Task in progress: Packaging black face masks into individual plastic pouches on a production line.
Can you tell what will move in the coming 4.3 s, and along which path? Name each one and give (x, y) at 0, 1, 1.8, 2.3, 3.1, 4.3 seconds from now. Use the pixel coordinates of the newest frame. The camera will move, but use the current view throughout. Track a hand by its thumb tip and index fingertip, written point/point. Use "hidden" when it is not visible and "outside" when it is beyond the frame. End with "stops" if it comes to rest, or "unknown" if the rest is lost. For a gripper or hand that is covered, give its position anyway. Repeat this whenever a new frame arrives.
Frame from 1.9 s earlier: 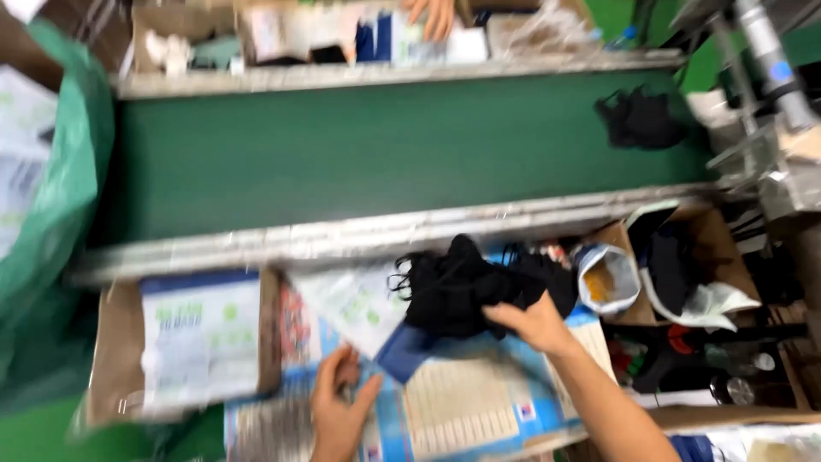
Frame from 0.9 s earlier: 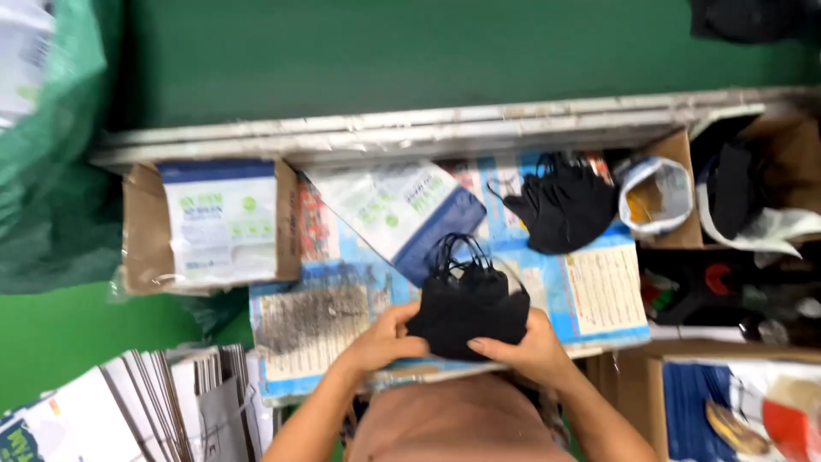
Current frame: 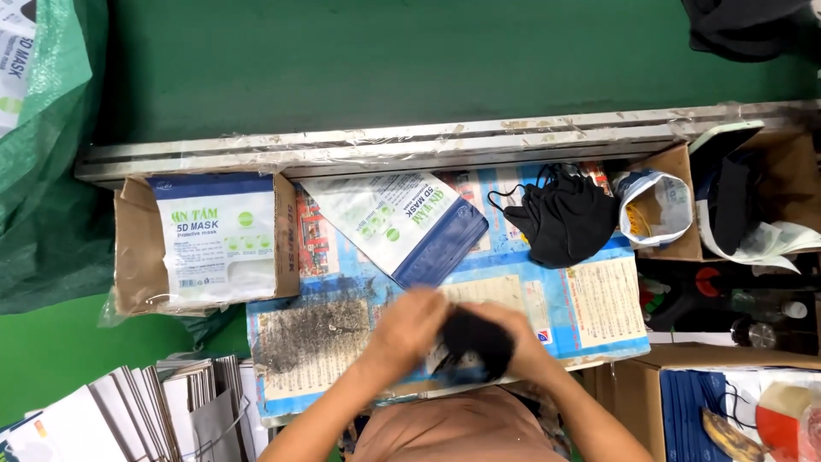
stack of black face masks: (472, 341) (479, 261) (521, 338) hidden hidden hidden
white and blue plastic pouch: (404, 226) (406, 232) (470, 298) (532, 339) (513, 334) outside
left hand: (435, 320)/(444, 298) (433, 270)/(432, 261) (498, 341)/(500, 325) (549, 354)/(560, 281) (522, 327)/(511, 321) (242, 201)/(251, 206)
right hand: (468, 340)/(461, 302) (457, 280)/(449, 270) (481, 330)/(489, 297) (513, 345)/(513, 342) (517, 336)/(524, 333) (522, 318)/(522, 311)

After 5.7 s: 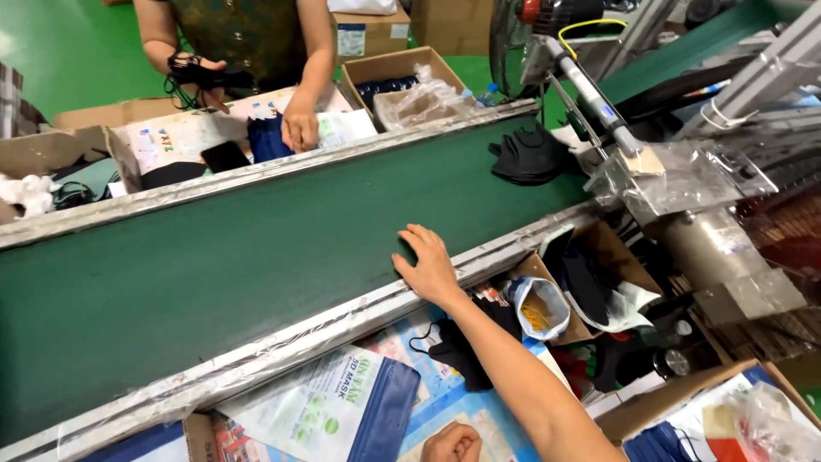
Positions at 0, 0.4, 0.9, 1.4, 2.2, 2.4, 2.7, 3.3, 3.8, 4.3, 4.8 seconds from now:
stack of black face masks: (529, 155) (529, 155) (529, 155) (463, 172) (444, 410) (416, 444) (420, 452) outside outside outside (428, 399)
white and blue plastic pouch: (333, 404) (333, 404) (333, 404) (333, 404) (333, 404) (333, 404) (333, 404) (333, 404) (333, 404) (333, 404) (315, 411)
left hand: (476, 443)/(473, 441) (474, 444)/(472, 442) (471, 439)/(469, 436) (476, 436)/(471, 437) (428, 427)/(418, 404) outside/(401, 445) outside/(415, 456) outside/(415, 459) outside outside (364, 439)/(359, 423)
right hand: (397, 258)/(403, 233) (394, 258)/(401, 235) (392, 257)/(397, 233) (439, 201)/(454, 163) (466, 428)/(452, 392) outside/(453, 387) outside/(445, 449) outside/(428, 439) outside/(427, 459) outside (424, 424)/(424, 402)

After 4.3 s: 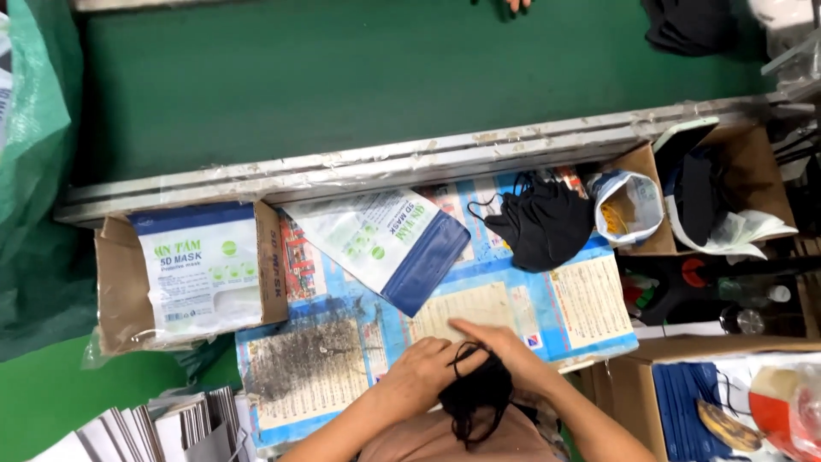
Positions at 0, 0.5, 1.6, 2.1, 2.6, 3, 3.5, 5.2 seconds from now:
stack of black face masks: (476, 388) (525, 270) hidden hidden (451, 337) outside hidden hidden
white and blue plastic pouch: (387, 244) (386, 243) hidden hidden hidden (411, 346) (458, 431) (427, 299)
left hand: (449, 379)/(484, 355) (421, 280)/(420, 265) unknown
right hand: (472, 356)/(452, 326) (479, 287)/(484, 270) unknown

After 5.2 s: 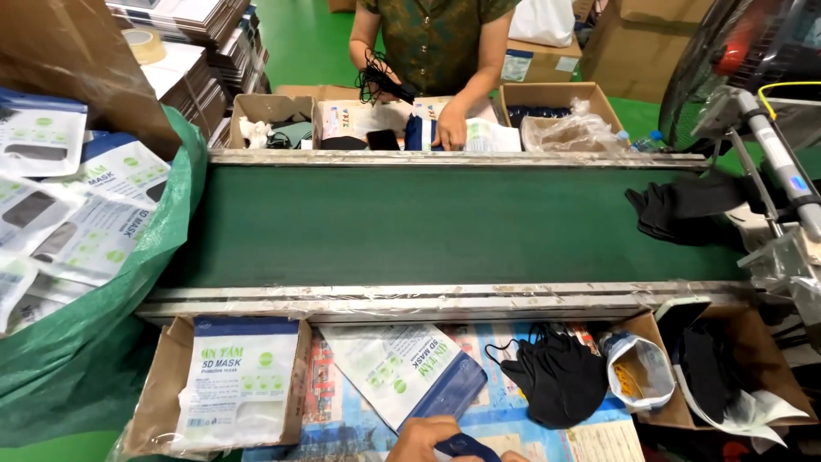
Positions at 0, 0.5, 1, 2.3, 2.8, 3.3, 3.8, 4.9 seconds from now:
white and blue plastic pouch: (464, 449) (362, 374) (84, 170) hidden hidden hidden hidden hidden
stack of black face masks: (677, 213) (677, 213) (677, 213) (677, 213) (604, 218) (548, 235) (475, 429) outside
left hand: (473, 460)/(456, 451) (320, 355)/(295, 353) (449, 363)/(453, 361) (444, 332)/(444, 321) (416, 270)/(404, 263) (420, 275)/(408, 271) (469, 429)/(462, 404) outside

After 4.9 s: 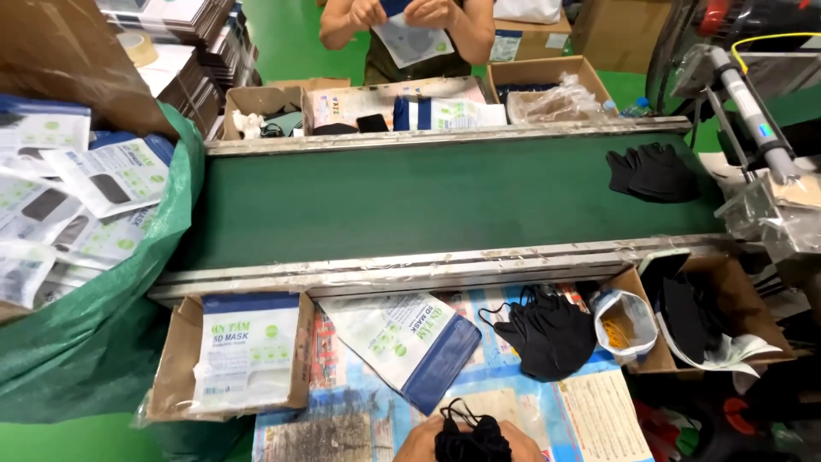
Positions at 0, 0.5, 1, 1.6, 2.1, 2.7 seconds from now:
stack of black face masks: (471, 438) (481, 427) (483, 452) (497, 365) (508, 352) (457, 358)
white and blue plastic pouch: (404, 344) (404, 344) (404, 344) (400, 331) (401, 329) (394, 330)
left hand: (460, 448)/(466, 429) (450, 449)/(463, 437) (461, 454)/(477, 431) (425, 364)/(426, 352) (421, 360)/(419, 351) (409, 361)/(408, 362)
right hand: (486, 443)/(481, 430) outside/(498, 445) outside/(468, 427) (477, 393)/(472, 390) (499, 371)/(500, 352) (448, 387)/(445, 374)

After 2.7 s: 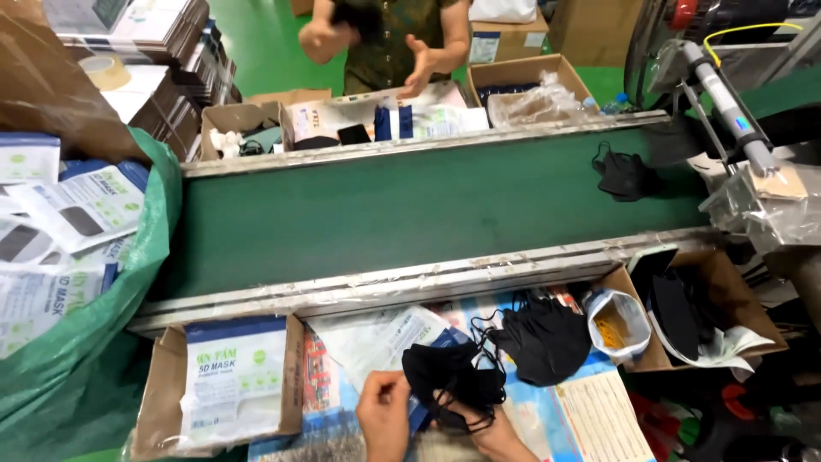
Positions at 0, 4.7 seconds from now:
white and blue plastic pouch: (387, 349) outside
left hand: (405, 379)/(404, 379) (246, 313)/(248, 312)
right hand: (446, 402)/(443, 388) (500, 458)/(494, 426)

